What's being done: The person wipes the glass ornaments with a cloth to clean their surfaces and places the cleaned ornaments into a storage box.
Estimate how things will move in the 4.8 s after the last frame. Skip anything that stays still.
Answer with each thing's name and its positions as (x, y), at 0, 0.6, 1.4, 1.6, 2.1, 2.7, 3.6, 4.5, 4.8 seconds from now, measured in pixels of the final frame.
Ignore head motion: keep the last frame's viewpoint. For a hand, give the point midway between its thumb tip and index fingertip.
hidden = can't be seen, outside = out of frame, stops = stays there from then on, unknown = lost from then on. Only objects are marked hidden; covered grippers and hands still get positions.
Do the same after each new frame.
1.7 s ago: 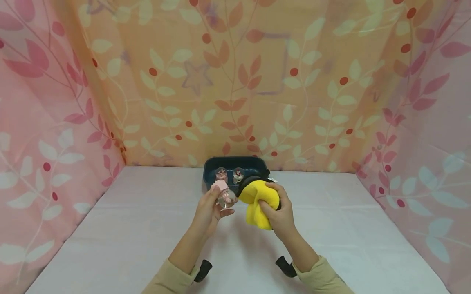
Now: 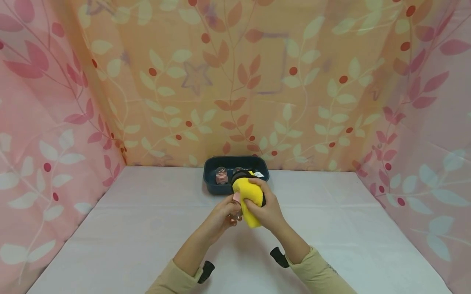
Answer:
yellow cloth with black trim: (249, 198) (254, 200) (249, 198) (250, 199) (255, 198) (264, 194) (254, 199) (257, 200) (262, 202)
right hand: (245, 192) (255, 188) (245, 193) (245, 193) (253, 189) (267, 184) (250, 193) (257, 191) (265, 189)

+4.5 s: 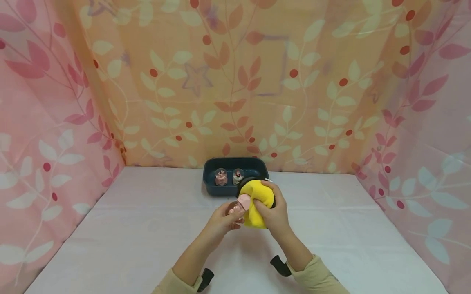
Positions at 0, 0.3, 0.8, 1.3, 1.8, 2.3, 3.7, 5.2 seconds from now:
left hand: (240, 207) (236, 203) (236, 199) (240, 205) (239, 203) (235, 199) (233, 205) (239, 211)

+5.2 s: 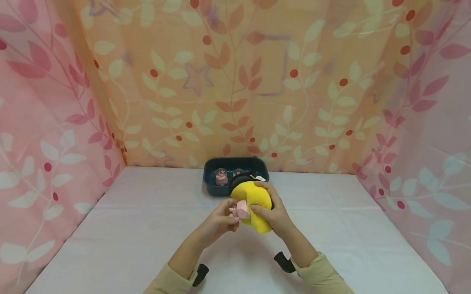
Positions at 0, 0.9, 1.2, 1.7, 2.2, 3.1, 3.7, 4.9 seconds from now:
glass globe ornament with pink base: (238, 211) (238, 207) (236, 206) (235, 206) (235, 208) (231, 201) (238, 191) (256, 175)
yellow cloth with black trim: (253, 203) (255, 210) (252, 209) (251, 206) (251, 208) (259, 208) (278, 212) (296, 224)
left hand: (240, 211) (237, 208) (236, 204) (234, 199) (233, 201) (229, 194) (235, 186) (256, 174)
right hand: (253, 195) (256, 192) (252, 193) (252, 194) (252, 196) (264, 195) (284, 199) (300, 210)

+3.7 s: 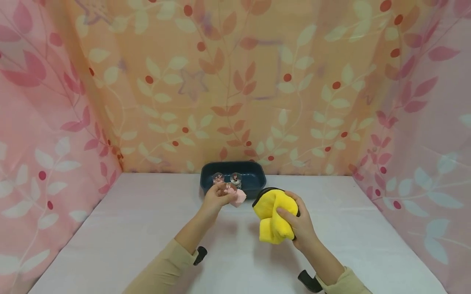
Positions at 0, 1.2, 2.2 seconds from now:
glass globe ornament with pink base: (235, 194) (253, 178) hidden
yellow cloth with black trim: (275, 215) (293, 226) hidden
left hand: (231, 190) (252, 177) unknown
right hand: (281, 202) (297, 213) unknown

